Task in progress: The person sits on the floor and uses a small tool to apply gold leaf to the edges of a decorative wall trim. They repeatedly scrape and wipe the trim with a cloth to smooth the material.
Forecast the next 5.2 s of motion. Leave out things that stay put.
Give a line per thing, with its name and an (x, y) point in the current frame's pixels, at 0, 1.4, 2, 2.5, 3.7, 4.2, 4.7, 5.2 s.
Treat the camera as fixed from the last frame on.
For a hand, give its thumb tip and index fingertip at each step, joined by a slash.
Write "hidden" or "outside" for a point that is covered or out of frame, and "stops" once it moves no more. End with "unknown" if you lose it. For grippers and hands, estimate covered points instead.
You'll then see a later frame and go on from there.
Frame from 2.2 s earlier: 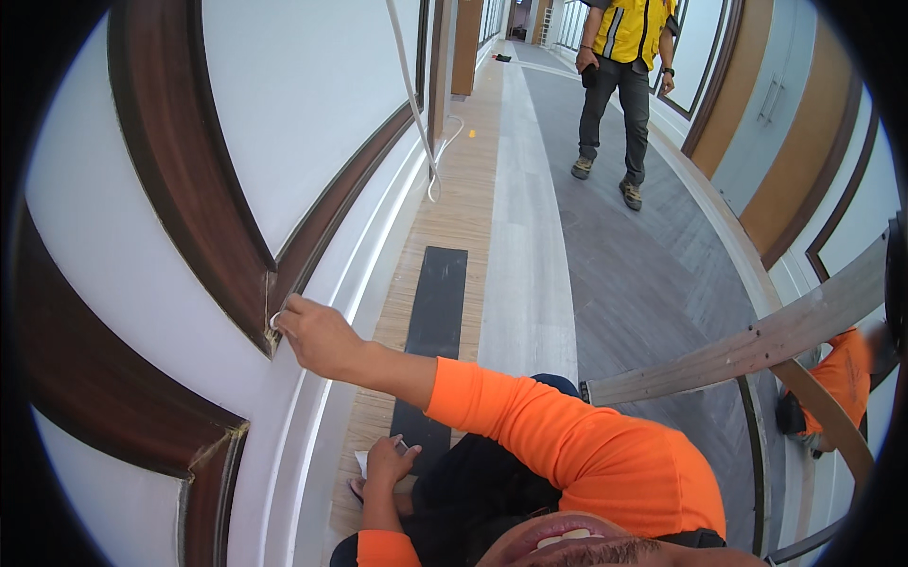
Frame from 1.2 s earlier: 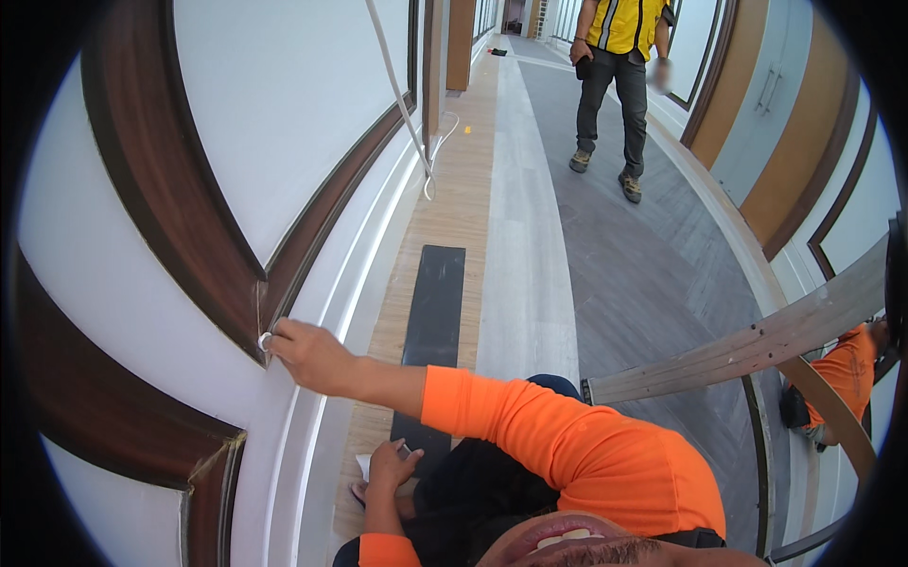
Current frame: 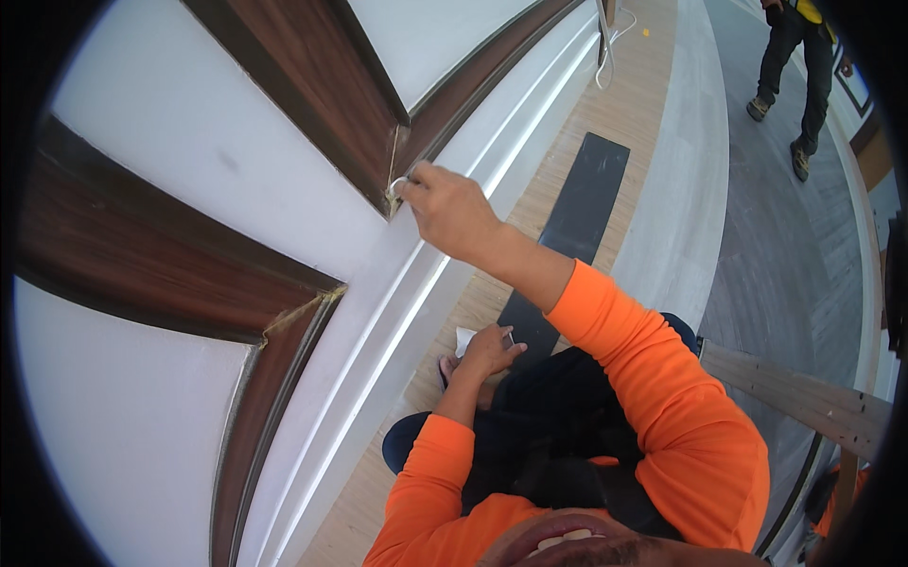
crumpled white cloth: (397, 187) (466, 187) (416, 120) (402, 136) (405, 139) (408, 138) (391, 168) (394, 144)
folded brown sandpaper piece: (508, 339) (499, 323) (500, 326) (504, 325) (506, 330) (506, 329) (509, 332) (513, 334)
left hand: (523, 348)/(508, 331) (513, 323)/(502, 314) (514, 326)/(507, 316) (518, 327)/(508, 315) (523, 332)/(508, 317) (525, 332)/(508, 317) (527, 336)/(510, 323) (529, 339)/(517, 325)
right hand: (416, 196)/(402, 186) (465, 175)/(463, 167) (414, 140)/(410, 134) (410, 140)/(405, 133) (411, 150)/(409, 142) (416, 141)/(414, 134) (403, 170)/(393, 156) (399, 159)/(393, 144)

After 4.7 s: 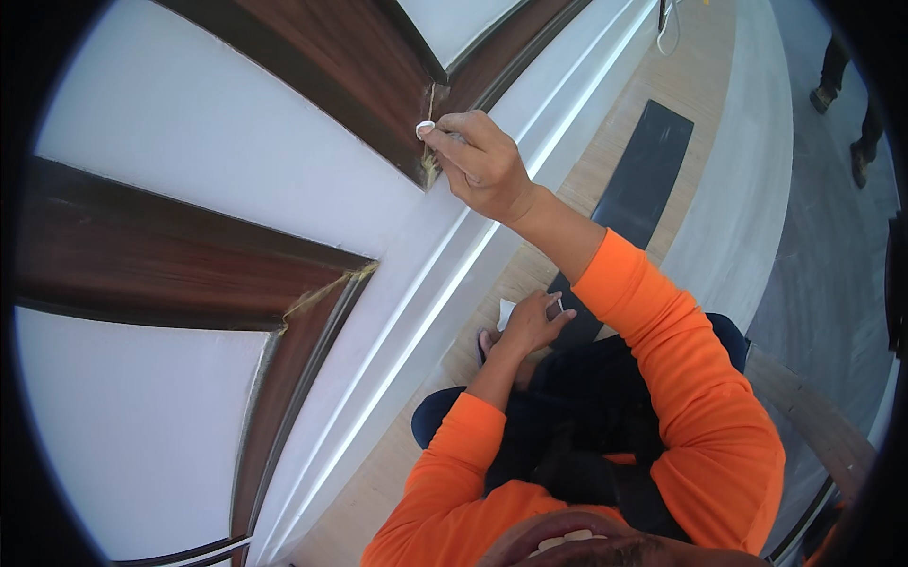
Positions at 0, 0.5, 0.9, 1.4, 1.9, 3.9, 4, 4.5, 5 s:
crumpled white cloth: (426, 130) (429, 104) (429, 90) (429, 95) (430, 115) (426, 101) (431, 89) (430, 129) (432, 157)
right hand: (440, 132)/(427, 118) (436, 120)/(427, 104) (436, 108)/(429, 94) (436, 112)/(430, 100) (436, 130)/(429, 117) (431, 113)/(426, 98) (433, 114)/(427, 99) (451, 146)/(428, 129) (452, 175)/(437, 166)

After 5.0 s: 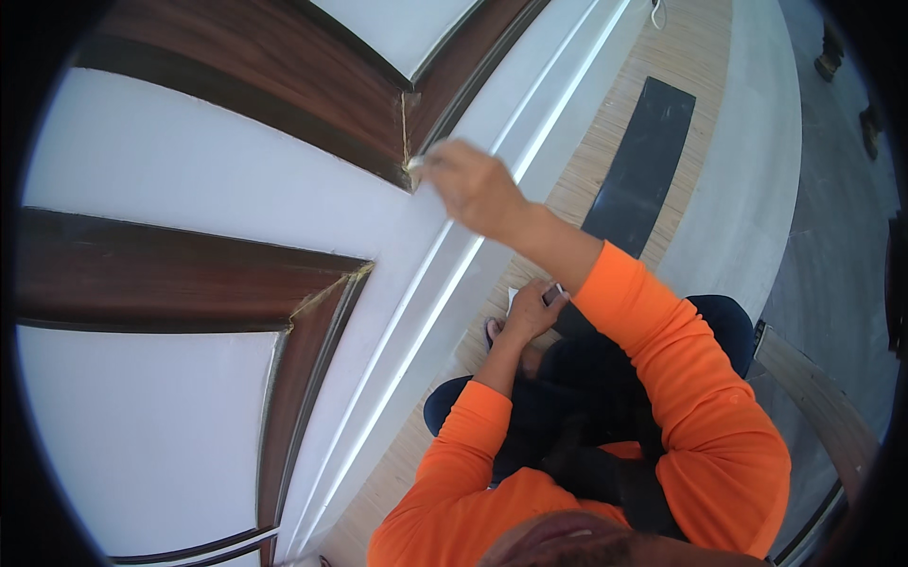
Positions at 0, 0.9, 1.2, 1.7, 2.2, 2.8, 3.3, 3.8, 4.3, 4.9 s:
crumpled white cloth: (416, 164) (541, 288) (549, 294) (532, 307) (560, 321) (538, 305) (540, 317) (541, 301) (551, 305) (531, 299)
folded brown sandpaper piece: (552, 293) (518, 257) (536, 257) (566, 244) (595, 275) (587, 271) (564, 278) (571, 267) (586, 264) (561, 272)
left hand: (569, 295)/(554, 283) (513, 271)/(518, 253) (522, 272)/(529, 266) (502, 265)/(517, 258) (557, 276)/(561, 255) (550, 284)/(544, 273) (547, 289)/(545, 276) (543, 259)/(544, 257) (550, 263)/(551, 253) (539, 269)/(535, 254)
right hand: (438, 180)/(421, 173) (522, 257)/(526, 246) (541, 251)/(539, 251) (577, 236)/(572, 220) (605, 267)/(594, 247) (570, 288)/(572, 244) (561, 296)/(562, 288) (572, 283)/(573, 276) (580, 276)/(579, 267) (562, 293)/(570, 286)

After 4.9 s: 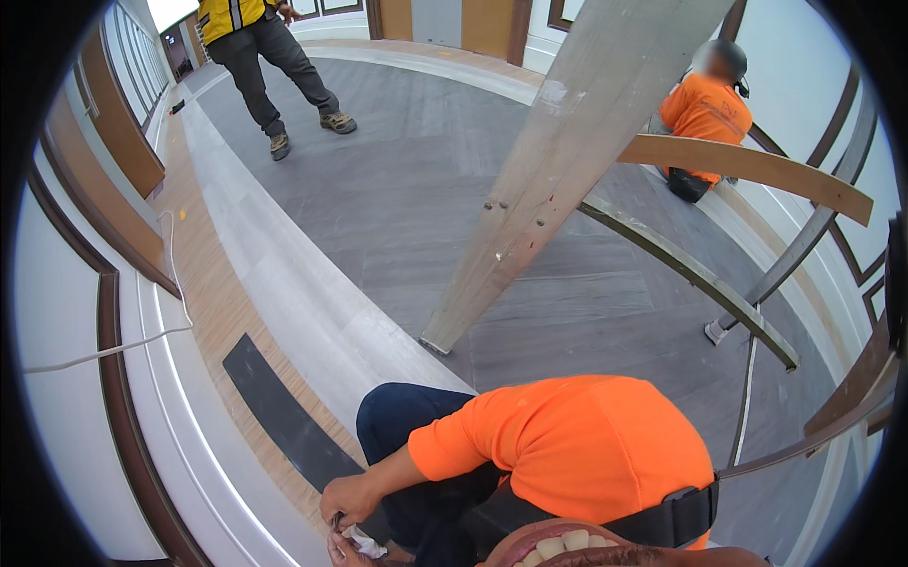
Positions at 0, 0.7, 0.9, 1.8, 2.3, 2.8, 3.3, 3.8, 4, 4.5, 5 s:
crumpled white cloth: (365, 543) (371, 544) (369, 544) (371, 546) (372, 545) (372, 541) (355, 554) (327, 558) (340, 527) (344, 535) (343, 539)
folded brown sandpaper piece: (338, 520) (337, 525) (332, 525) (336, 525) (336, 526) (340, 521) (320, 541) (247, 527) (213, 542) (209, 562) outside
left hand: (336, 533)/(330, 527) (345, 535)/(346, 533) (343, 537)/(348, 537) (346, 535)/(350, 537) (345, 536)/(350, 536) (340, 533)/(345, 532) (331, 552)/(331, 551) (326, 528)/(308, 526) (352, 499)/(338, 497) (371, 491)/(341, 495) (376, 481)/(345, 484)
right hand: (344, 531)/(341, 523) (344, 531)/(341, 525) (344, 533)/(336, 526) (344, 532)/(341, 526) (346, 532)/(340, 527) (349, 532)/(342, 526) (328, 551)/(318, 552) (260, 544)/(253, 546) (221, 551)/(215, 550) outside (212, 565)/outside

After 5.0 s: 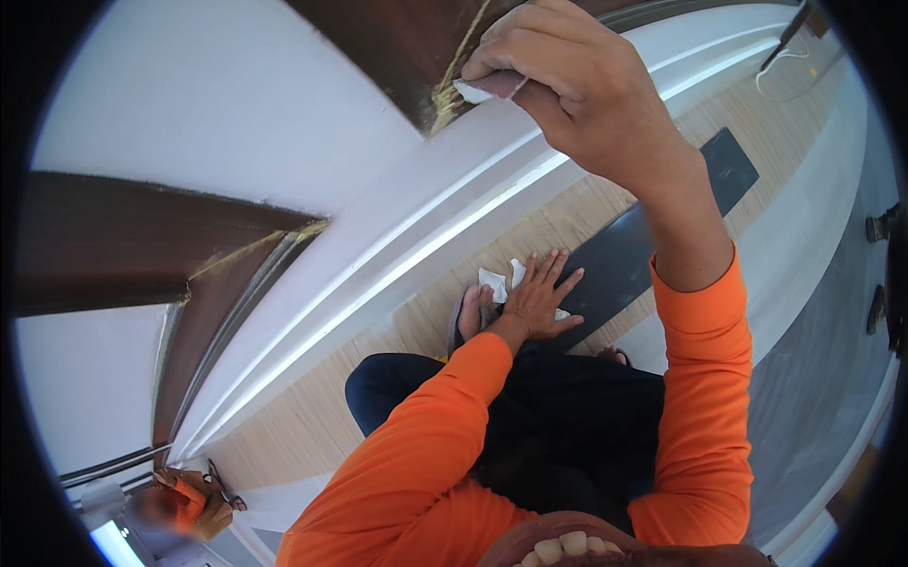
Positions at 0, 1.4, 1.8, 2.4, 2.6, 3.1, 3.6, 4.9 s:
folded brown sandpaper piece: (491, 86) (487, 112) (492, 101) (482, 112) (477, 114) (487, 106) (494, 101) (466, 119)
right hand: (502, 81)/(488, 73) (505, 92)/(473, 81) (507, 88)/(472, 79) (502, 90)/(471, 79) (502, 90)/(471, 79) (505, 87)/(474, 76) (503, 92)/(473, 80) (490, 98)/(474, 89)

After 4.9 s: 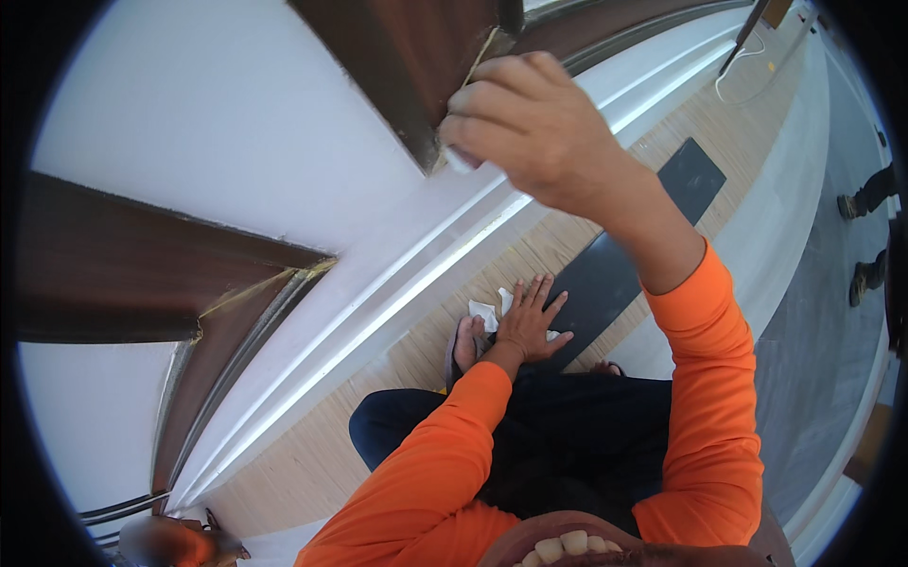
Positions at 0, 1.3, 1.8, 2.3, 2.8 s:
folded brown sandpaper piece: (461, 156) (463, 122) (447, 142) (470, 110) (453, 130)
right hand: (481, 136)/(468, 129) (452, 134)/(456, 112) (443, 149)/(440, 132) (456, 133)/(455, 117) (447, 144)/(446, 128)

